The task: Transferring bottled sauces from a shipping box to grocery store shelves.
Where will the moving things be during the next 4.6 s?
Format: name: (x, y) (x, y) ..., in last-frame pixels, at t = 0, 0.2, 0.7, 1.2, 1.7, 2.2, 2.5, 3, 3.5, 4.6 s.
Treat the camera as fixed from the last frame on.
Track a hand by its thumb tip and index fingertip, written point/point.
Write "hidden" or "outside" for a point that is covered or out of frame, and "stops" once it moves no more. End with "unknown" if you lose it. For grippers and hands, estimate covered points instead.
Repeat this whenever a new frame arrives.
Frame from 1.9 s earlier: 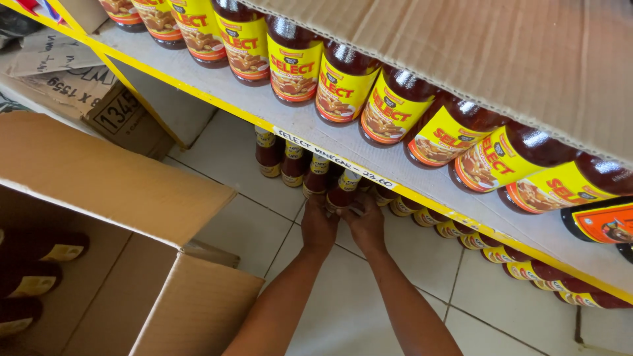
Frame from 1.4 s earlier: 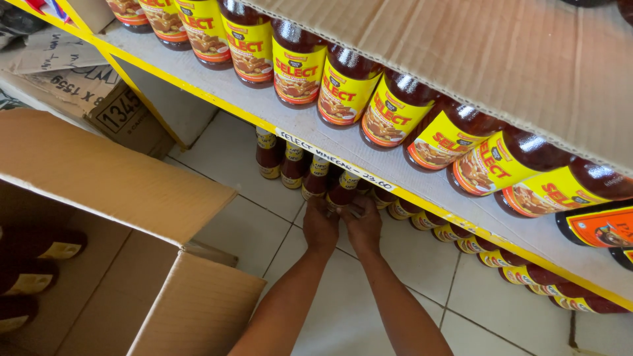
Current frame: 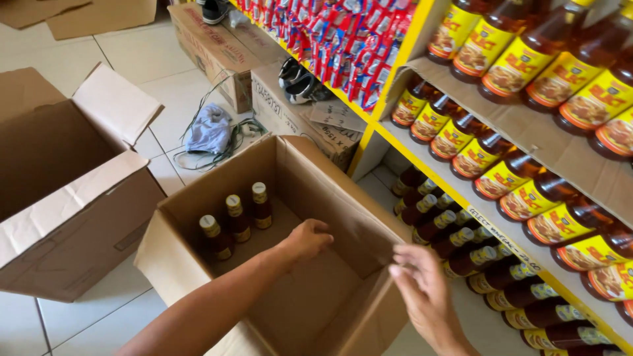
red ketchup bottle with yellow label: (261, 207) (261, 207) (261, 207) (278, 199) (293, 202) (322, 190) (406, 204) (517, 297) (530, 343) (483, 283)
left hand: (335, 240)/(332, 227) (322, 232)/(313, 225) (294, 212)/(290, 205) (220, 220)/(223, 213) (266, 222)/(271, 212) (305, 230)/(316, 218) (369, 252)/(392, 229) (484, 342)/(477, 289) outside/(497, 330) (471, 300)/(466, 276)
right hand: (394, 270)/(399, 250) (318, 232)/(319, 214) (298, 220)/(299, 202) (282, 220)/(282, 203) (296, 226)/(302, 206) (316, 226)/(323, 193) (376, 248)/(384, 210) (479, 331)/(490, 289) outside/(510, 332) (472, 298)/(475, 281)

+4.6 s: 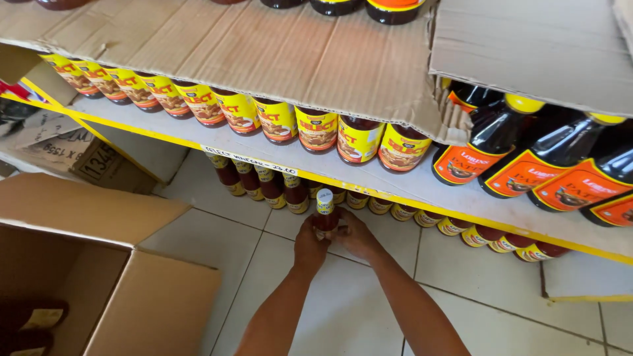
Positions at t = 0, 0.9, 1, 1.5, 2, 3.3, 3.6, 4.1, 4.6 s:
red ketchup bottle with yellow label: (30, 315) (30, 315) (30, 315) (30, 315) (30, 315) (38, 320) (72, 309) (53, 307) (30, 324)
left hand: (330, 237)/(315, 215) (331, 229)/(316, 211) (330, 227)/(313, 209) (327, 221)/(311, 210) (332, 240)/(317, 231) outside outside outside outside
right hand: (327, 236)/(330, 213) (326, 227)/(332, 205) (326, 226)/(334, 203) (325, 223)/(333, 207) (319, 222)/(332, 207) outside outside/(2, 323) (60, 347)/(51, 296) outside

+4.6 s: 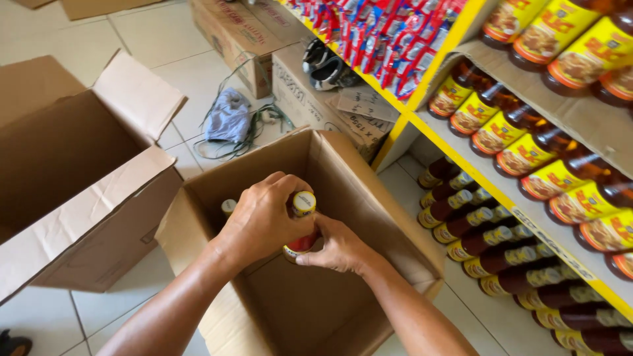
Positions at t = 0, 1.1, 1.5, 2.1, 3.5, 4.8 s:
red ketchup bottle with yellow label: (301, 227) (507, 340) (522, 329) (508, 315) (506, 301) (503, 292)
left hand: (309, 218)/(304, 194) outside/(547, 348) outside/(550, 333) (524, 340)/(534, 308) (509, 315)/(506, 298) (513, 328)/(497, 293)
right hand: (300, 261)/(298, 230) outside/(545, 346) outside/(551, 342) (518, 341)/(528, 316) (510, 315)/(522, 298) (513, 311)/(530, 304)

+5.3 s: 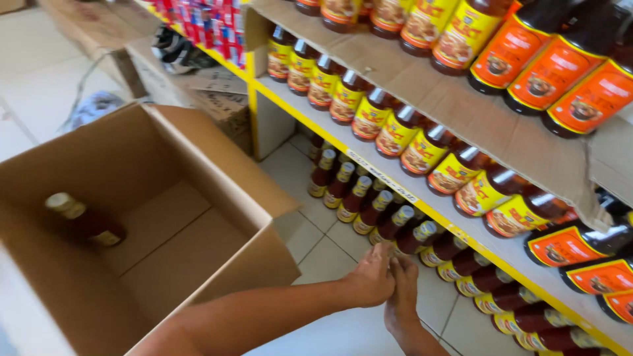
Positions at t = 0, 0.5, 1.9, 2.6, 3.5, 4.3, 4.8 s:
red ketchup bottle with yellow label: (87, 221) (87, 221) (121, 206) (235, 184) (434, 295) (425, 274) (423, 271)
left hand: (390, 270)/(387, 244) (254, 199)/(262, 185) (74, 185)/(66, 173) (189, 245)/(194, 173) (415, 328)/(412, 290) (414, 295)/(410, 265) (415, 296)/(407, 263)
right hand: (398, 262)/(396, 257) (279, 212)/(280, 201) (106, 245)/(120, 204) (189, 236)/(200, 187) (416, 332)/(423, 296) (412, 290)/(422, 271) (408, 284)/(416, 270)

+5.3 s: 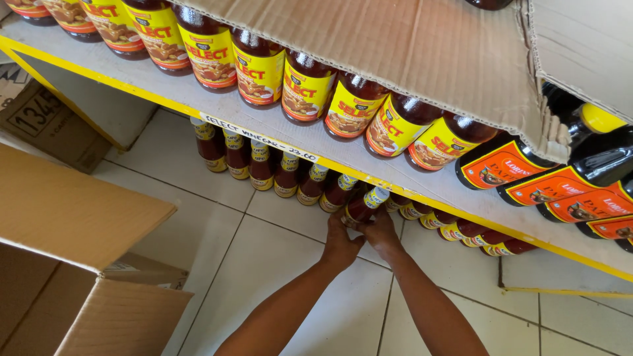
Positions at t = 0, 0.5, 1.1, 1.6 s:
left hand: (363, 239)/(344, 207) (368, 240)/(347, 211) (369, 254)/(347, 220) (297, 315)/(303, 265)
right hand: (353, 225)/(364, 200) (353, 220)/(371, 202) (354, 222)/(371, 204) (356, 259)/(360, 240)

